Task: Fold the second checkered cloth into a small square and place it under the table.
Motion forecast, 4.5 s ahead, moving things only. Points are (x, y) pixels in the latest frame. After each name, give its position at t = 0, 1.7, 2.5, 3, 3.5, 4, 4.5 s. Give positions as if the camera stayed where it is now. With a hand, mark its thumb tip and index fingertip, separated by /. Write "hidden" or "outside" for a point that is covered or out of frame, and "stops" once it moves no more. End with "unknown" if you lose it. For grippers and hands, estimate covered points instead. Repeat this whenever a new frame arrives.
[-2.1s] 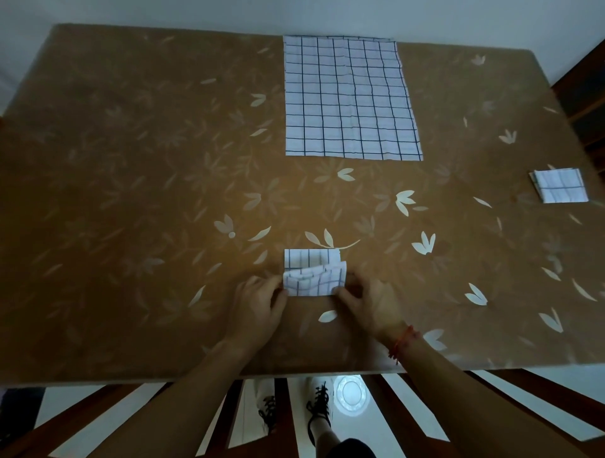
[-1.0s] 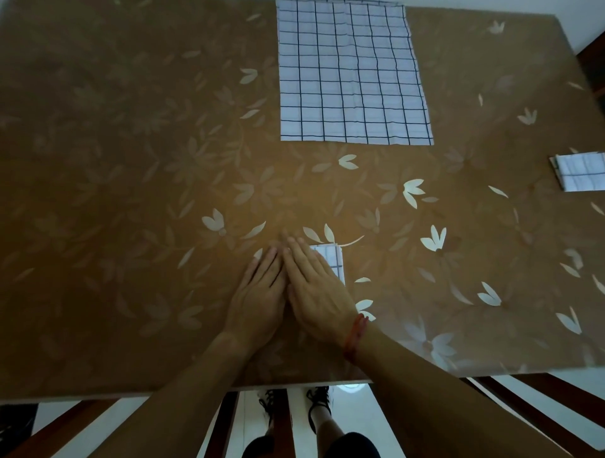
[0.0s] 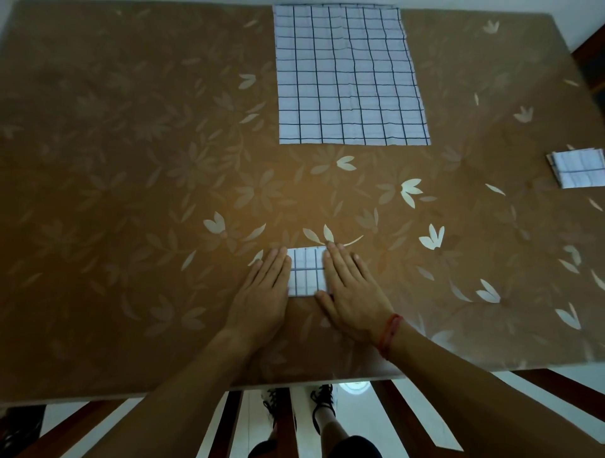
white checkered cloth: (310, 271) (385, 275) (418, 295) (406, 296) (404, 296) (408, 297) (407, 288)
left hand: (282, 283)/(285, 259) (353, 279)/(347, 271) (388, 295)/(383, 289) (378, 297)/(377, 290) (379, 294)/(380, 289) (379, 284)/(381, 282) (383, 309)/(377, 273)
right hand: (319, 286)/(330, 253) (398, 267)/(404, 268) (438, 285)/(441, 285) (424, 289)/(424, 285) (423, 288)/(423, 283) (433, 282)/(432, 278) (388, 299)/(383, 265)

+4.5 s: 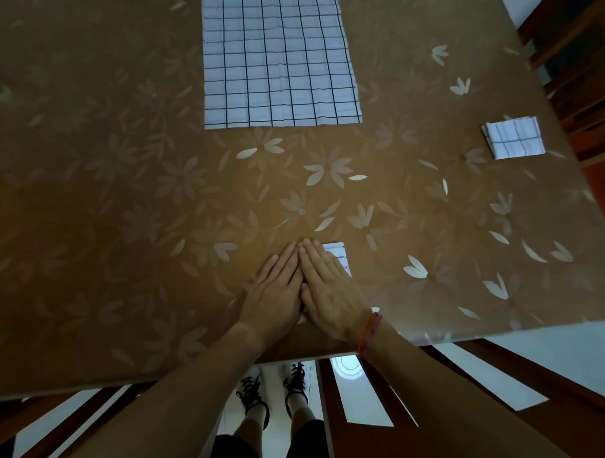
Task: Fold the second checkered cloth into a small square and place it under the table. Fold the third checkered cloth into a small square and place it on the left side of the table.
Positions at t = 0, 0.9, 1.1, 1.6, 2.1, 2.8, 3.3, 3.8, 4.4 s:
left hand: (303, 290)/(302, 256) (293, 333)/(301, 291) (305, 312)/(309, 282) (292, 267)/(299, 264) (294, 268)/(304, 264) (280, 255)/(288, 252) (223, 221)/(213, 191) (192, 168)/(179, 134) (240, 126)/(234, 111)
right hand: (306, 280)/(304, 247) (331, 294)/(340, 254) (331, 290)/(335, 247) (360, 263)/(347, 252) (355, 259)/(339, 248) (352, 251)/(346, 237) (297, 208)/(311, 178) (266, 152)/(279, 121) (289, 128)/(304, 106)

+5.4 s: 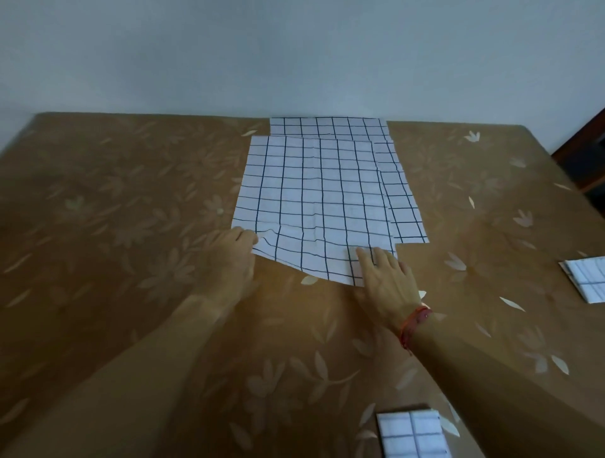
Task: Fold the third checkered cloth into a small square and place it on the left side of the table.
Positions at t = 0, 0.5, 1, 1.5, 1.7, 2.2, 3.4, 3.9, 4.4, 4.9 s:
white checkered cloth: (317, 203) (252, 253) (187, 380) (177, 422) (190, 390) (204, 363) (196, 369) stops
left hand: (243, 255)/(253, 244) (137, 344)/(142, 342) outside outside outside/(5, 419) (72, 332)/(70, 347) outside/(176, 456) outside outside outside/(82, 448)
right hand: (354, 281)/(358, 251) (367, 376)/(381, 332) (330, 451)/(338, 446) (301, 426)/(313, 435) (287, 353)/(294, 356) (287, 324)/(289, 311) outside outside/(205, 456) outside/(300, 438) outside/(299, 438)

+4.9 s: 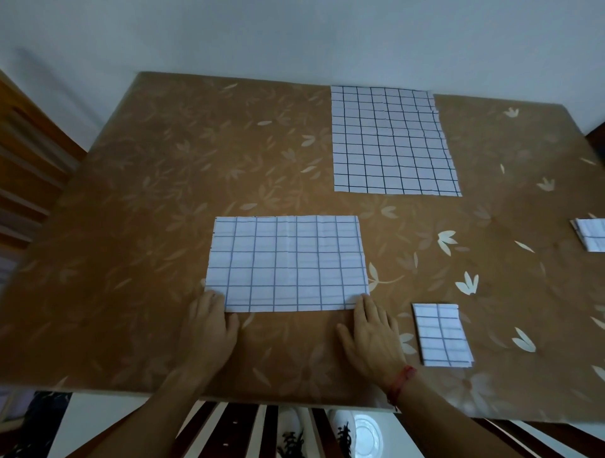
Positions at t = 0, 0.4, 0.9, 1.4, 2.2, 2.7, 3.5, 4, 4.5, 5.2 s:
white checkered cloth: (287, 263) (285, 262) (288, 261) (289, 260) (303, 258) (308, 287) (299, 292) (295, 281) stops
left hand: (232, 312)/(223, 296) (304, 290)/(291, 260) (304, 290)/(291, 260) (304, 290)/(289, 258) (279, 316)/(285, 278) (274, 346)/(288, 316) (252, 315)/(256, 325) (259, 315)/(248, 280) (273, 324)/(273, 308) (292, 354)/(284, 324)
right hand: (341, 327)/(358, 311) (351, 292)/(359, 275) (356, 238)/(359, 249) (346, 246)/(350, 249) (340, 304)/(337, 301) (377, 343)/(380, 331) (349, 309)/(346, 299) (338, 282)/(340, 281) (337, 279)/(346, 266) (293, 344)/(307, 327)

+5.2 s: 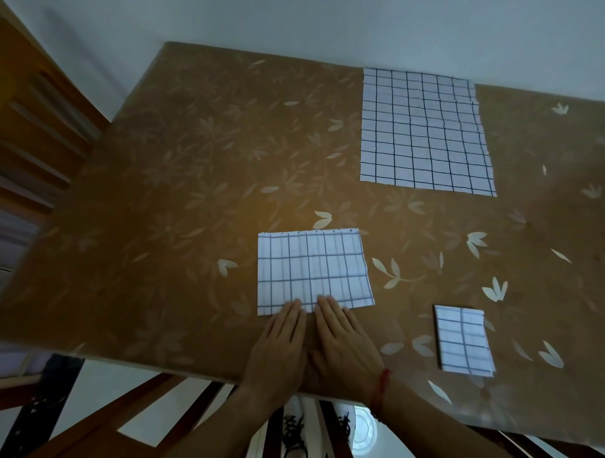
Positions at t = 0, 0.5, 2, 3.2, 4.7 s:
white checkered cloth: (313, 270) (312, 269) (312, 272) (308, 269) (324, 309)
left hand: (306, 345)/(299, 313) (291, 358)/(278, 315) (283, 343)/(275, 305) (282, 342)/(276, 307) (293, 346)/(311, 310)
right hand: (308, 335)/(321, 318) (275, 353)/(292, 311) (361, 278)/(363, 267) (345, 263)/(355, 270) (354, 323)/(344, 303)

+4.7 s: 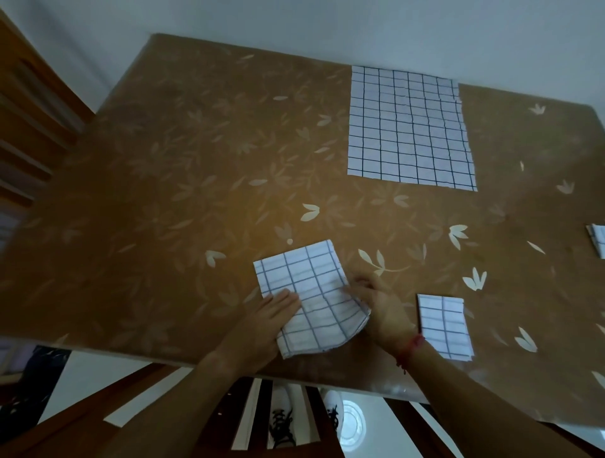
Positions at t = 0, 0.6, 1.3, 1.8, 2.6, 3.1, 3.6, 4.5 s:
white checkered cloth: (311, 297) (304, 291) (301, 279) (303, 277) (298, 281) (300, 281) (301, 281) (316, 272)
left hand: (280, 334)/(298, 299) (271, 319)/(271, 312) (261, 297)/(256, 270) (263, 294)/(258, 267) (264, 296)/(259, 265) (264, 297)/(259, 267) (264, 296)/(259, 266) (292, 306)/(294, 268)
right hand: (340, 310)/(330, 291) (338, 311)/(338, 303) (330, 277)/(337, 253) (273, 288)/(274, 258) (312, 292)/(321, 254) (316, 292)/(322, 245) (316, 284)/(312, 247) (333, 272)/(336, 275)

